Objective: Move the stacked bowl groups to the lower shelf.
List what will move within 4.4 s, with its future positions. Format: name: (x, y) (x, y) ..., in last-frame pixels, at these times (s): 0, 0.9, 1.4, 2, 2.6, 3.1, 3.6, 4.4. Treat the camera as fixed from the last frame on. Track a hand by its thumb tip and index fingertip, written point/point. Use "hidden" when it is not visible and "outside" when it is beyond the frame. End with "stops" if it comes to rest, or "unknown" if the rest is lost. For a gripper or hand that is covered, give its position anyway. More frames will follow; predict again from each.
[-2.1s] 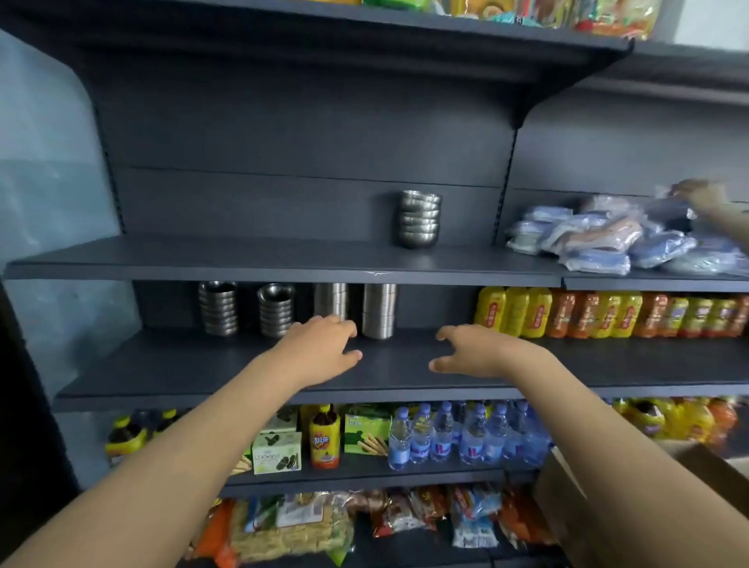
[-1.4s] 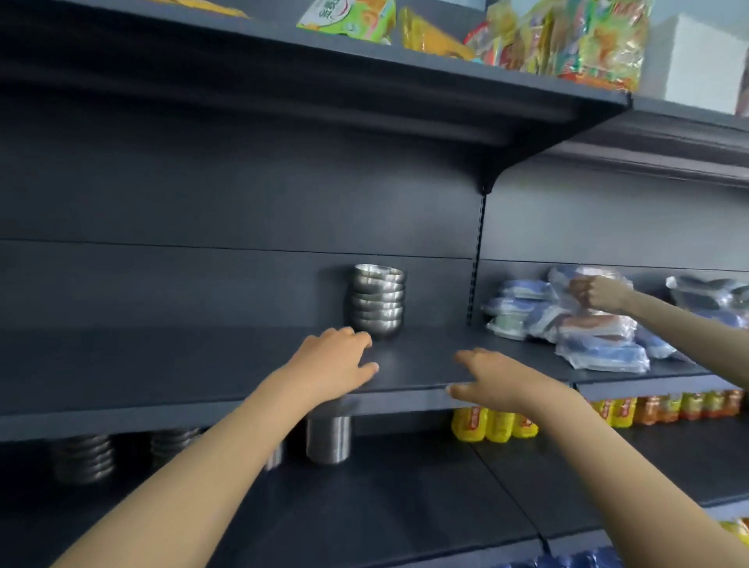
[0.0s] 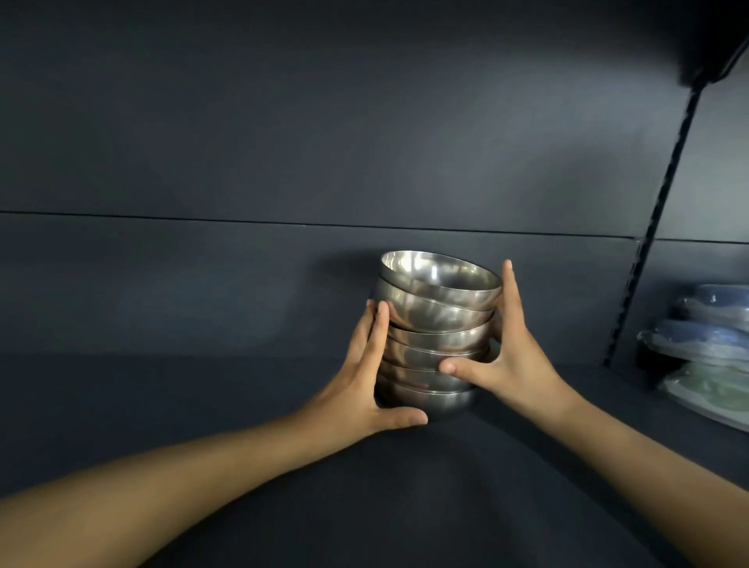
stack of small steel bowls: (434, 336) (345, 349) hidden hidden hidden hidden outside outside
left hand: (432, 417)/(381, 301) (370, 439)/(286, 298) unknown
right hand: (442, 361)/(511, 255) (357, 384)/(457, 238) unknown

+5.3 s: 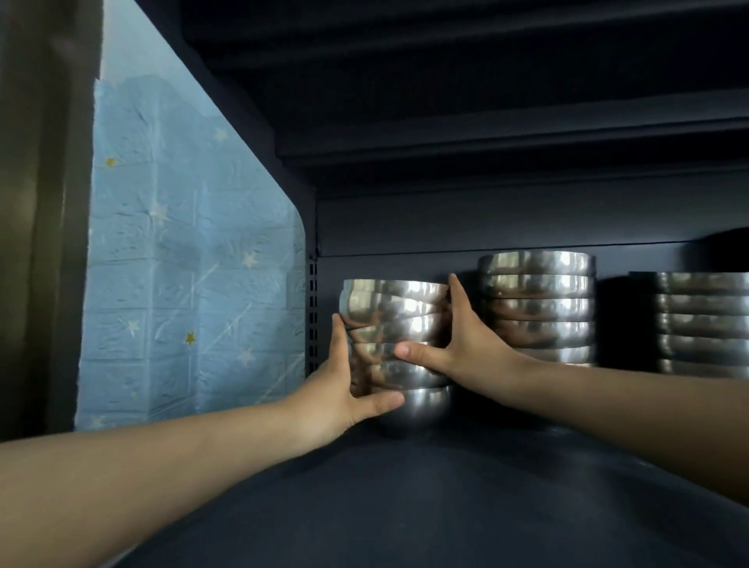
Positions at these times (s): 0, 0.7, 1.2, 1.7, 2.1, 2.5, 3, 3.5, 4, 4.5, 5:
left hand: (404, 391)/(337, 308) (392, 360)/(365, 339) (383, 364)/(378, 357) (389, 373)/(385, 344) (391, 370)/(382, 348) (394, 369)/(381, 358) (394, 332)/(380, 322) (387, 328)/(381, 326) (387, 323)/(379, 318) (392, 319)/(370, 307) (393, 322)/(378, 314)
right hand: (391, 349)/(448, 268) (392, 357)/(448, 295) (394, 370)/(419, 316) (395, 369)/(421, 315) (392, 355)/(421, 307) (390, 350)/(415, 312) (387, 333)/(418, 288) (390, 329)/(411, 307) (391, 335)/(398, 316) (389, 315)/(412, 297) (392, 308)/(415, 282)

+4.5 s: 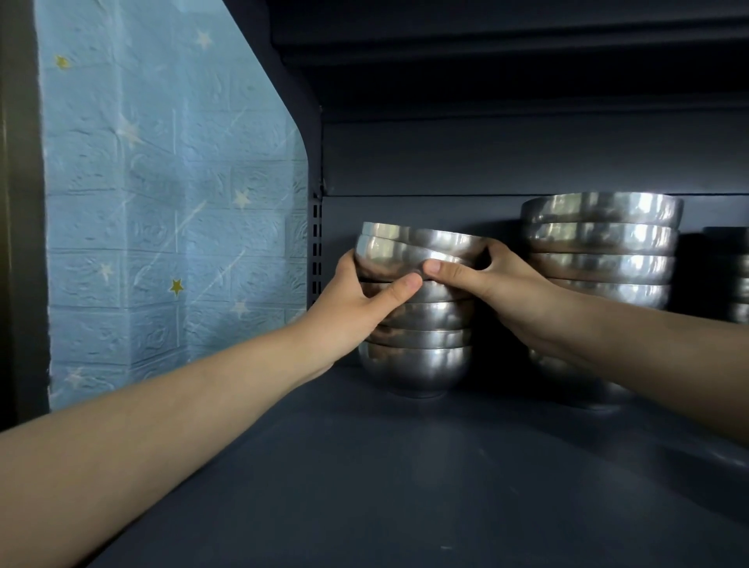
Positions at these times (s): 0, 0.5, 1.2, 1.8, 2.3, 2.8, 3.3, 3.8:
left hand: (416, 273)/(388, 258) (418, 276)/(396, 267) (404, 232)/(388, 233) (401, 251)/(390, 256) (416, 270)/(363, 206) (408, 233)/(363, 180) (411, 238)/(375, 187) (406, 232)/(369, 184)
right hand: (418, 267)/(436, 247) (422, 258)/(442, 229) (414, 234)/(434, 243) (414, 233)/(444, 225) (433, 254)/(462, 198) (429, 250)/(457, 204) (425, 275)/(456, 202) (421, 272)/(465, 202)

